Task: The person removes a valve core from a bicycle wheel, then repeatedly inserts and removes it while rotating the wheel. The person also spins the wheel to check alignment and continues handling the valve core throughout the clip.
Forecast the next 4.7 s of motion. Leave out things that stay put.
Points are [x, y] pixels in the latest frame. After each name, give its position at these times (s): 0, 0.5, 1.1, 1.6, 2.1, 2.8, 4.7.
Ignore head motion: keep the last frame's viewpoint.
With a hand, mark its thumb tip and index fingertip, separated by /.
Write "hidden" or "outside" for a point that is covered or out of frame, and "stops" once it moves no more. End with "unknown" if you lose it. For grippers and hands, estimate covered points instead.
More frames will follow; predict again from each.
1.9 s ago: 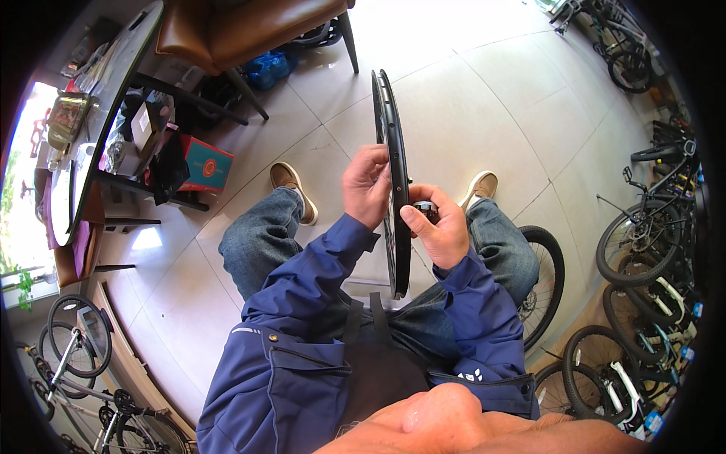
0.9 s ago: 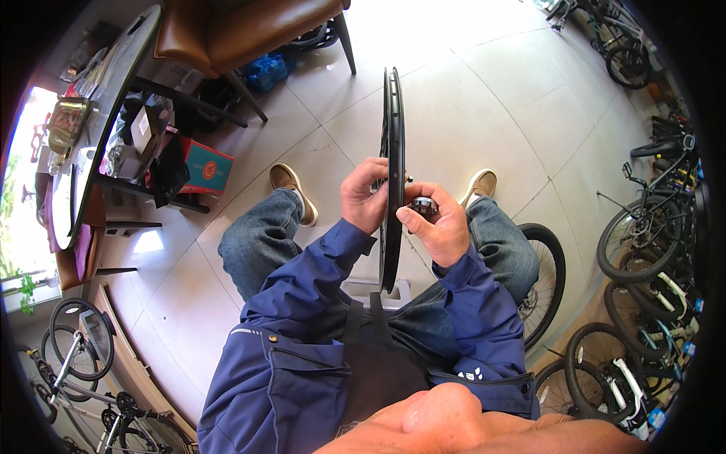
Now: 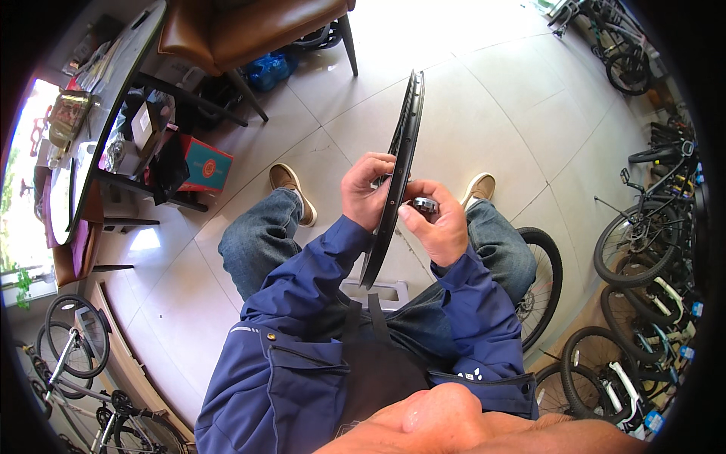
left hand: [398, 176]/[397, 171] [401, 164]/[402, 160] [398, 185]/[397, 177] [388, 166]/[390, 161] [384, 178]/[379, 162] [388, 163]/[390, 158] [405, 166]/[398, 145]
right hand: [405, 206]/[408, 187] [394, 220]/[399, 203] [406, 207]/[408, 192] [418, 201]/[409, 195] [402, 218]/[404, 204] [404, 204]/[401, 191] [420, 206]/[414, 195]

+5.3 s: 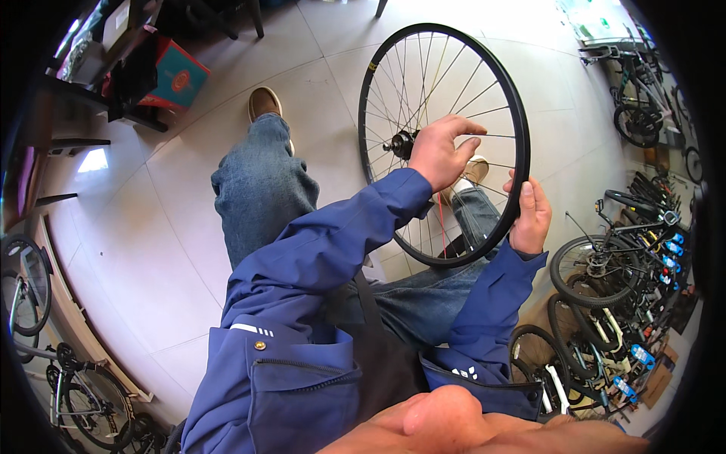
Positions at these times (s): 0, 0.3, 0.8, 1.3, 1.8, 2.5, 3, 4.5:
black spoked bicycle wheel: [417, 145] [417, 143] [414, 141] [412, 140] [425, 147] [432, 153] [445, 154] [421, 126]
small round metal spoke wrench: hidden hidden hidden hidden hidden [441, 213] [459, 205] [416, 217]
left hand: [476, 142]/[480, 132] [498, 123]/[493, 105] [506, 110]/[503, 103] [497, 110]/[497, 100] [474, 127]/[474, 116] [438, 109]/[443, 101] [432, 163]/[437, 153] [413, 107]/[416, 99]
right hand: [526, 183]/[513, 171] [531, 183]/[517, 171] [529, 186]/[516, 174] [522, 181]/[506, 167] [485, 174]/[471, 160] [417, 215]/[417, 193] [444, 197]/[437, 179] [388, 224]/[398, 189]

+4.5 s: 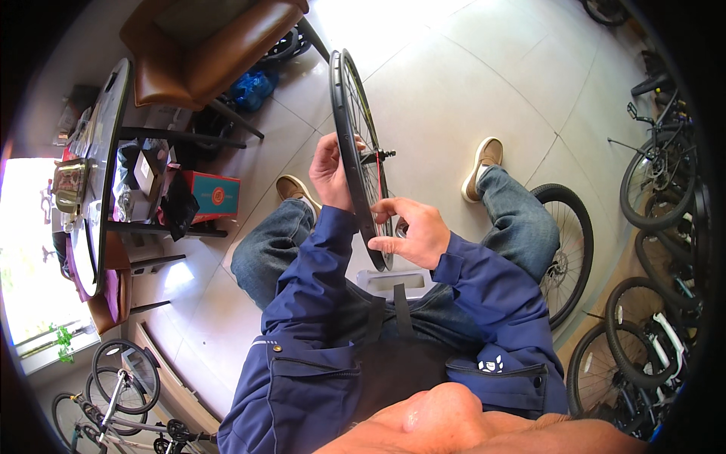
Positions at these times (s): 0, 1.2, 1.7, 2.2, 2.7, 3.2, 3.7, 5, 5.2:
black spoked bicycle wheel: [363, 157] [355, 157] [359, 154] [355, 152] [347, 155] [358, 154] [361, 160] [385, 126] [387, 131]
small round metal spoke wrench: [402, 228] [394, 242] [394, 243] [395, 237] [397, 238] [404, 227] [403, 225] hidden hidden
left hand: [352, 146]/[349, 139] [322, 146]/[307, 136] [337, 160]/[331, 153] [337, 154]/[324, 144] [340, 152]/[333, 143] [350, 161]/[347, 151] [330, 144]/[335, 132] [238, 154]/[261, 163] [249, 158]/[264, 167]
right hand: [374, 244]/[379, 213] [382, 253]/[378, 239] [381, 254]/[376, 238] [381, 246]/[376, 231] [383, 247]/[379, 231] [385, 235]/[385, 215] [378, 235]/[378, 213] [553, 130]/[540, 121] [550, 135]/[538, 126]

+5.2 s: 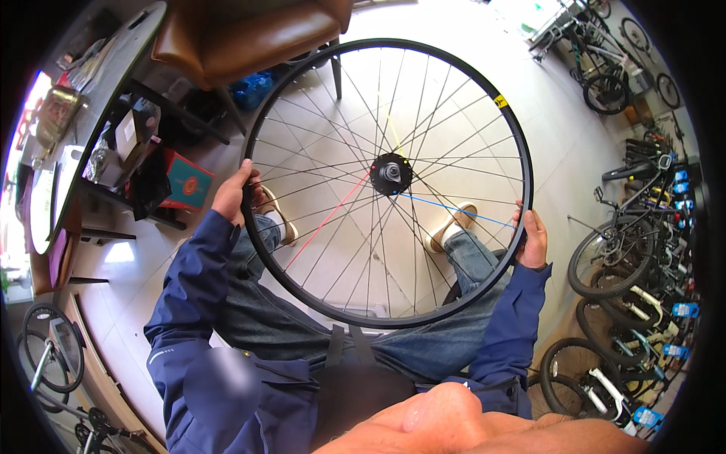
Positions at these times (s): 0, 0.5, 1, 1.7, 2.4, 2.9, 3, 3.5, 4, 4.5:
black spoked bicycle wheel: [390, 176] [388, 177] [388, 177] [389, 177] [388, 177] [389, 195] [388, 179] [387, 188] [386, 199] [386, 184]
left hand: [244, 159]/[256, 173] [243, 164]/[253, 178] [247, 165]/[255, 178] [249, 164]/[256, 177] [248, 163]/[259, 173] [237, 159]/[258, 158] stops

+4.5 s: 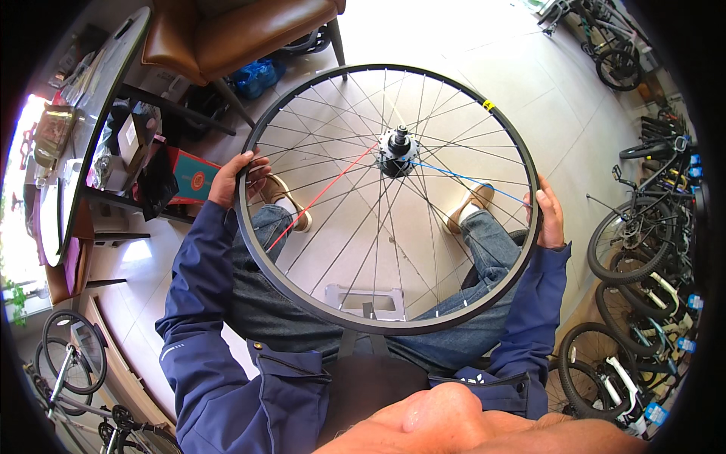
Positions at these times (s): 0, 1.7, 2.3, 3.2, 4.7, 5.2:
black spoked bicycle wheel: [395, 166] [396, 153] [352, 146] [381, 159] [390, 192] [391, 191]
left hand: [244, 154]/[257, 149] [222, 143]/[244, 129] [358, 113]/[346, 97] [372, 121]/[376, 103] [397, 177]/[401, 169] [397, 173]/[399, 166]
right hand: [540, 190]/[533, 172] [510, 194]/[512, 184] [440, 196]/[447, 179] [397, 170]/[392, 170] [405, 257]/[408, 240] [409, 252]/[410, 238]

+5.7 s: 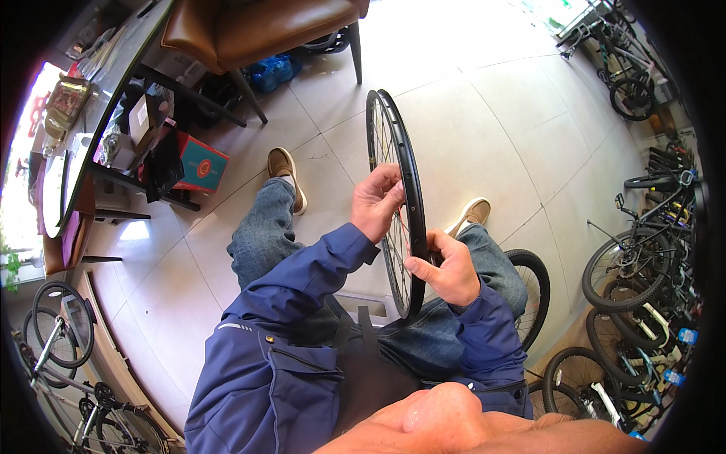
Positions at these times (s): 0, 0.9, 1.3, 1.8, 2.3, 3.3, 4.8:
small round metal spoke wrench: [434, 258] [435, 258] [434, 259] [433, 260] [439, 254] [436, 243] hidden
left hand: [404, 185]/[408, 178] [405, 183]/[413, 183] [397, 161]/[393, 149] [396, 159]/[396, 151] [416, 207]/[415, 198] [409, 193]/[406, 183] [403, 183]/[400, 172]
right hand: [407, 262]/[410, 248] [407, 263]/[410, 249] [406, 264]/[410, 250] [404, 266]/[408, 250] [413, 250]/[417, 240] [410, 242]/[410, 227] [407, 247]/[406, 237]

